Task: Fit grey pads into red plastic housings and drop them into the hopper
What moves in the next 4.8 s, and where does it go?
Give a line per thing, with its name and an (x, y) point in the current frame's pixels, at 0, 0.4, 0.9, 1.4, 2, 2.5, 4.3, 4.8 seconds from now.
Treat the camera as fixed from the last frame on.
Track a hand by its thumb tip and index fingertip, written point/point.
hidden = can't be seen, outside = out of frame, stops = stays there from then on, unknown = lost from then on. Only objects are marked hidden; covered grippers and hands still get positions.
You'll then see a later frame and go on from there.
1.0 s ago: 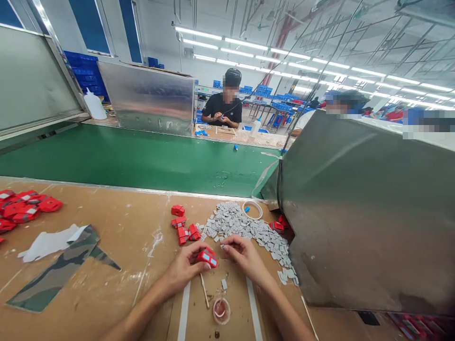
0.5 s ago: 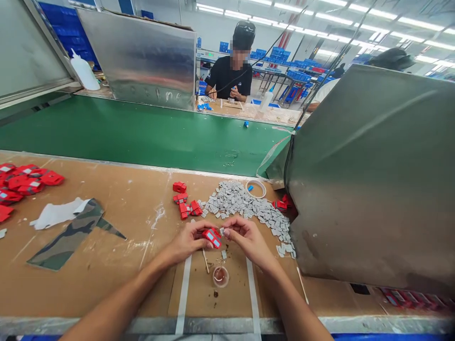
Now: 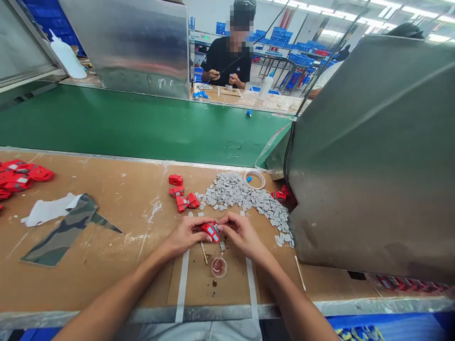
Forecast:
red plastic housing: (210, 232) (210, 231) (208, 228) (205, 236) (214, 218) (213, 222) outside (413, 291)
left hand: (211, 239)/(218, 224) (213, 236)/(215, 229) (211, 235)/(214, 222) (205, 231)/(214, 232) (208, 226)/(211, 223) (208, 224)/(207, 225) unknown
right hand: (217, 226)/(217, 227) (218, 229)/(216, 234) (212, 226)/(211, 229) (210, 231)/(212, 233) (210, 228)/(210, 216) (207, 229)/(208, 221) outside (385, 279)/(380, 283)

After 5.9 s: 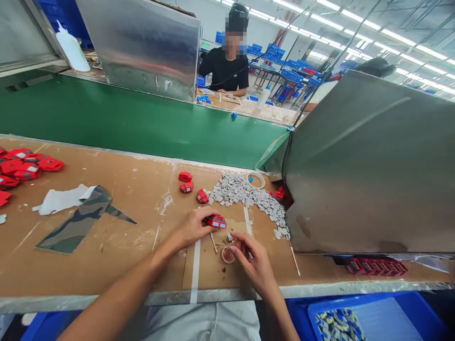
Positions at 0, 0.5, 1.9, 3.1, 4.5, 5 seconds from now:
small grey pad: hidden hidden hidden (242, 201) (229, 212) (224, 214)
thin wooden glue stick: (229, 255) (234, 253) (222, 213) (234, 251) stops
left hand: (220, 226)/(222, 220) (220, 227)/(223, 220) (214, 223)/(212, 221) (217, 220)/(213, 219) (220, 224)/(223, 212) (219, 225)/(223, 214)
right hand: (231, 245)/(228, 237) (236, 251)/(231, 255) (227, 210)/(227, 214) (243, 198)/(244, 201) (230, 209)/(229, 214) (225, 212)/(225, 216)

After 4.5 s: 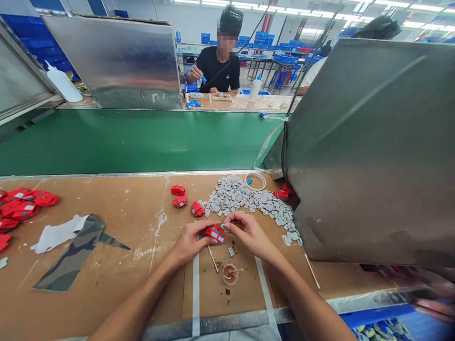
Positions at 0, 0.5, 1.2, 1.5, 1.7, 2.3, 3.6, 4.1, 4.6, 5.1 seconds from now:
red plastic housing: (215, 234) (214, 235) (215, 237) (214, 235) (214, 234) (211, 242) (214, 226) (212, 226) (212, 225) (206, 228)
left hand: (217, 240)/(220, 225) (216, 241)/(220, 227) (215, 241)/(219, 232) (214, 237)/(217, 231) (213, 237)/(217, 228) (209, 239)/(217, 234) (213, 228)/(208, 231) (211, 229)/(208, 232) (210, 232)/(209, 222) (211, 234)/(212, 221)
right hand: (223, 223)/(225, 228) (221, 226)/(221, 230) (220, 231)/(222, 235) (221, 231)/(218, 237) (219, 230)/(218, 234) (212, 237)/(217, 241) (212, 230)/(212, 225) (212, 232)/(210, 226) (216, 230)/(214, 221) (215, 230)/(214, 231)

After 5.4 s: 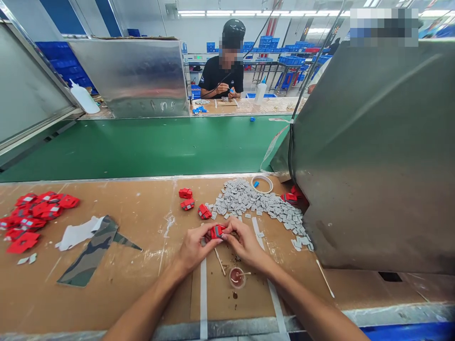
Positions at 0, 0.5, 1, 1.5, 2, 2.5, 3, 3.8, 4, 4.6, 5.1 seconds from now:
red plastic housing: (216, 232) (298, 259) (445, 276) (441, 281) stops
red plastic housing: (205, 211) (204, 211) (200, 213) (206, 223) (219, 236) (216, 234) (219, 234) (220, 235) (221, 235) (218, 235) (216, 233)
thin wooden glue stick: (242, 275) (242, 275) (242, 275) (242, 275) (243, 273) (243, 281) (231, 227) (228, 230) (230, 230) (244, 278) (244, 278)
left hand: (220, 240)/(221, 228) (204, 218)/(209, 210) (197, 205)/(198, 205) (216, 229)/(212, 215) (222, 245)/(224, 234) (223, 242)/(221, 234) (222, 240)/(219, 235) stops
right hand: (222, 234)/(225, 240) (318, 274)/(319, 279) outside/(451, 279) (330, 300)/(321, 289) (249, 275)/(243, 277) (250, 278)/(248, 282) (236, 225)/(237, 227) (228, 231)/(229, 234) (235, 228)/(235, 233) (244, 272)/(238, 262) (239, 219)/(238, 221)

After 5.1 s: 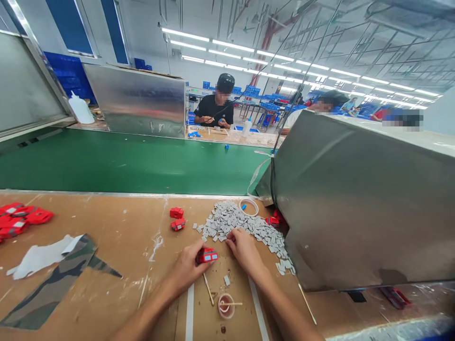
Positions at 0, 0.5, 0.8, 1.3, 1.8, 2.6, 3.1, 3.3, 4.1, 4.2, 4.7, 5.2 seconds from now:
red plastic housing: (207, 255) (207, 252) (210, 256) (210, 258) (211, 261) (210, 263) (210, 261) (209, 262) (212, 253) (212, 251) stops
small grey pad: (229, 238) (227, 241) (222, 249) (222, 250) (218, 255) (215, 260) hidden hidden hidden hidden hidden hidden
left hand: (213, 259)/(208, 258) (212, 254)/(212, 244) (213, 264)/(214, 249) (213, 265)/(214, 250) (213, 267)/(216, 252) (211, 266)/(214, 259) (214, 263)/(214, 253) (212, 263)/(215, 257) (209, 260)/(212, 248) (210, 260)/(212, 250) (211, 255)/(210, 258) (211, 256)/(211, 257)
right hand: (229, 241)/(227, 243) (227, 243)/(225, 246) (221, 247)/(219, 250) (222, 248)/(221, 251) (218, 254)/(217, 257) (218, 260)/(217, 266) (214, 255)/(212, 259) (215, 256)/(214, 262) (216, 259)/(210, 248) (215, 257)/(212, 248) (212, 259)/(213, 253) (214, 258)/(215, 251)

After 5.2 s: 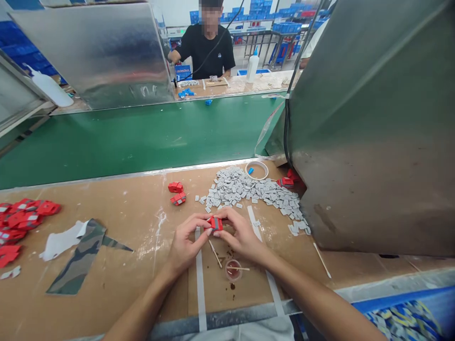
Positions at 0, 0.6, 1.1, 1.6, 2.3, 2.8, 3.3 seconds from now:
left hand: (211, 230)/(212, 230) (211, 230)/(210, 232) (209, 229)/(211, 227) (211, 232)/(213, 215) (212, 230)/(219, 216) (212, 229)/(212, 224) (212, 229)/(212, 230)

